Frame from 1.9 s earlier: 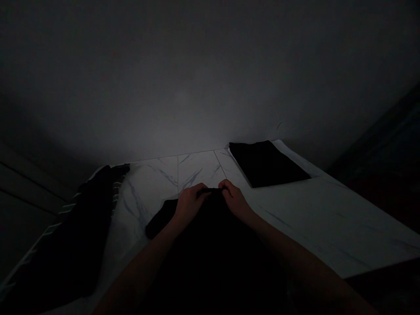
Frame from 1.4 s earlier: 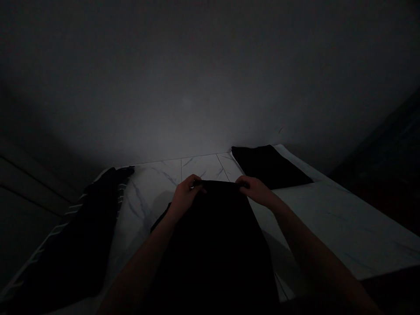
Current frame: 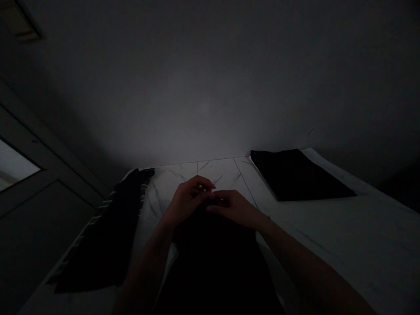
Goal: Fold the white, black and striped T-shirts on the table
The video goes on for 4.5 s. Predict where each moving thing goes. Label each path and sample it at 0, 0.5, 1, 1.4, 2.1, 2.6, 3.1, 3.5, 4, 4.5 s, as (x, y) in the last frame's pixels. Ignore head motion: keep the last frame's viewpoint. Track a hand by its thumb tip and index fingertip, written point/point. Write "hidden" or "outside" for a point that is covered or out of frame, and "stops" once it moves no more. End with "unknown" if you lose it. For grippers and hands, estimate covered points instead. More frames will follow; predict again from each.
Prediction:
black T-shirt: (215, 262) (215, 258) (217, 236) (195, 167) (187, 117) (196, 138) (201, 142) (205, 141) (220, 189) (254, 299)
left hand: (212, 191)/(211, 188) (199, 191)/(204, 191) (159, 159)/(161, 157) (103, 62)/(99, 54) (99, 36)/(103, 49) (111, 61)/(112, 70) (123, 79)/(115, 81) (131, 80)/(128, 88) unknown
right hand: (208, 206)/(205, 201) (221, 192)/(216, 193) (251, 166)/(252, 165) (257, 73)/(258, 75) (269, 36)/(263, 41) (263, 47)/(265, 57) (277, 59)/(270, 68) (290, 47)/(281, 57) unknown

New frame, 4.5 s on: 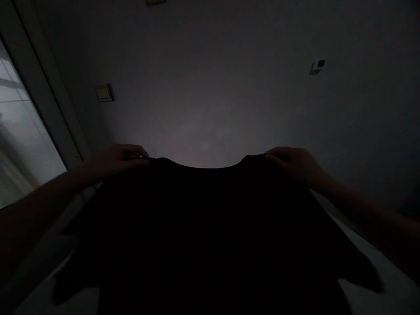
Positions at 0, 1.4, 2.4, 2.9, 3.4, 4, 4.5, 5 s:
black T-shirt: (217, 258) (212, 237) (209, 238) (207, 240) (208, 237) (208, 237) (207, 242) (204, 239)
left hand: (151, 163)/(151, 165) (183, 189)/(183, 188) (188, 191)/(189, 188) (176, 232)/(180, 222) (148, 282)/(147, 275) (142, 284)/(146, 284) (180, 280)/(183, 256) (165, 216)/(166, 213)
right hand: (262, 155)/(262, 161) (228, 189)/(230, 189) (210, 204)/(214, 197) (214, 254)/(208, 234) (268, 290)/(267, 280) (275, 292)/(270, 282) (247, 301)/(236, 270) (193, 219)/(190, 220)

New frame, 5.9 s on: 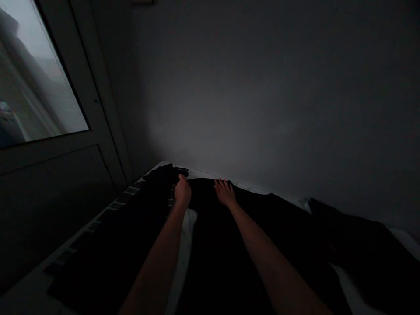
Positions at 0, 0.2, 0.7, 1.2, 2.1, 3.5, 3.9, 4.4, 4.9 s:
black T-shirt: (253, 249) (253, 252) (241, 247) (248, 249) (236, 241) (252, 272) (252, 272) (251, 267) (256, 268)
left hand: (186, 183)/(185, 180) (186, 185)/(185, 181) (212, 196)/(218, 190) (225, 198)/(226, 193) (322, 229)/(311, 217) (220, 224)/(216, 209) (218, 228)/(215, 213) (192, 260)/(181, 250) (192, 284)/(193, 268)
right hand: (215, 187)/(215, 181) (215, 187)/(215, 180) (241, 193)/(238, 186) (326, 224)/(317, 217) (343, 220)/(337, 216) (301, 228)/(300, 218) (227, 220)/(230, 207) (207, 194)/(205, 192) (195, 190)/(191, 190)

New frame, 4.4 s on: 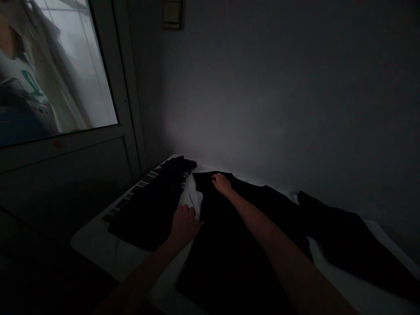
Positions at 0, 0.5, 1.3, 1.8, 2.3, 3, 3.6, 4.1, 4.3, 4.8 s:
black T-shirt: (244, 236) (248, 237) (262, 252) (266, 254) (257, 236) (262, 231) (266, 238) (263, 241) (264, 241) (272, 250)
left hand: (201, 222)/(193, 216) (201, 237)/(201, 229) (239, 273)/(246, 263) outside/(269, 303) (229, 173)/(227, 172) (230, 173)/(233, 172) (239, 188)/(240, 183) (246, 193)/(244, 184) (244, 193)/(242, 184) (239, 192)/(242, 185)
right hand: (212, 181)/(211, 179) (202, 178)/(199, 177) (252, 189)/(247, 187) (253, 186)/(247, 187) (245, 193)/(242, 188) (248, 193)/(240, 189) (248, 192)/(246, 187) (252, 195)/(249, 192) (247, 184)/(245, 183) (242, 191)/(243, 185)

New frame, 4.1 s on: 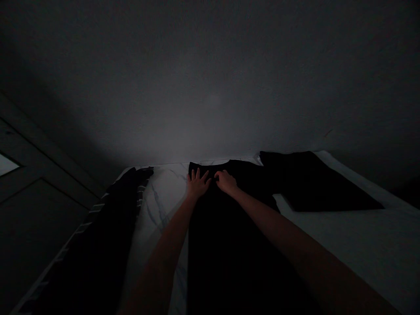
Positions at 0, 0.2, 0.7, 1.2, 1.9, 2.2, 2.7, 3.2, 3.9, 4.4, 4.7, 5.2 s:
black T-shirt: (233, 227) (233, 229) (239, 236) (239, 236) (245, 244) (244, 242) (246, 242) (240, 245) (236, 231) (238, 239) (233, 243) (237, 242)
left hand: (210, 180)/(208, 171) (209, 181)/(206, 172) (204, 183)/(205, 173) (210, 294)/(215, 262) outside outside (200, 314)/(212, 288) (263, 240)/(262, 231) (274, 178)/(272, 175) unknown
right hand: (217, 180)/(214, 177) (208, 171)/(208, 170) (205, 181)/(207, 173) (209, 300)/(195, 258) outside outside outside/(204, 284) (302, 271)/(297, 250) (301, 276)/(294, 268) (288, 292)/(273, 283) (294, 309)/(279, 284) outside/(308, 309)

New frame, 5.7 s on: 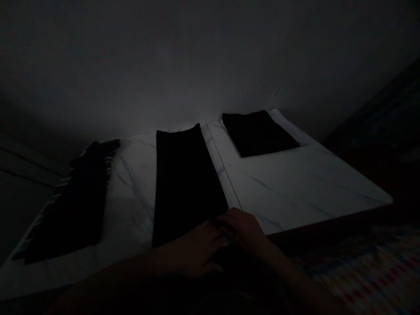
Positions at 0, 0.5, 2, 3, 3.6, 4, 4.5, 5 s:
black T-shirt: (187, 184) (187, 182) (185, 174) (185, 169) (182, 168) (184, 171) (184, 177) (187, 185)
left hand: (224, 273)/(236, 240) (198, 180)/(195, 184) (178, 143)/(175, 140) (198, 124)/(194, 124) (195, 122)/(195, 120) (185, 125)/(186, 124) (174, 140)/(173, 140) (168, 181)/(170, 170)
right hand: (223, 224)/(217, 221) (221, 215)/(212, 208) (186, 146)/(189, 139) (187, 142)/(195, 136) (188, 141)/(196, 135) (189, 141)/(196, 135) (187, 144)/(191, 137) (189, 158)/(190, 150)

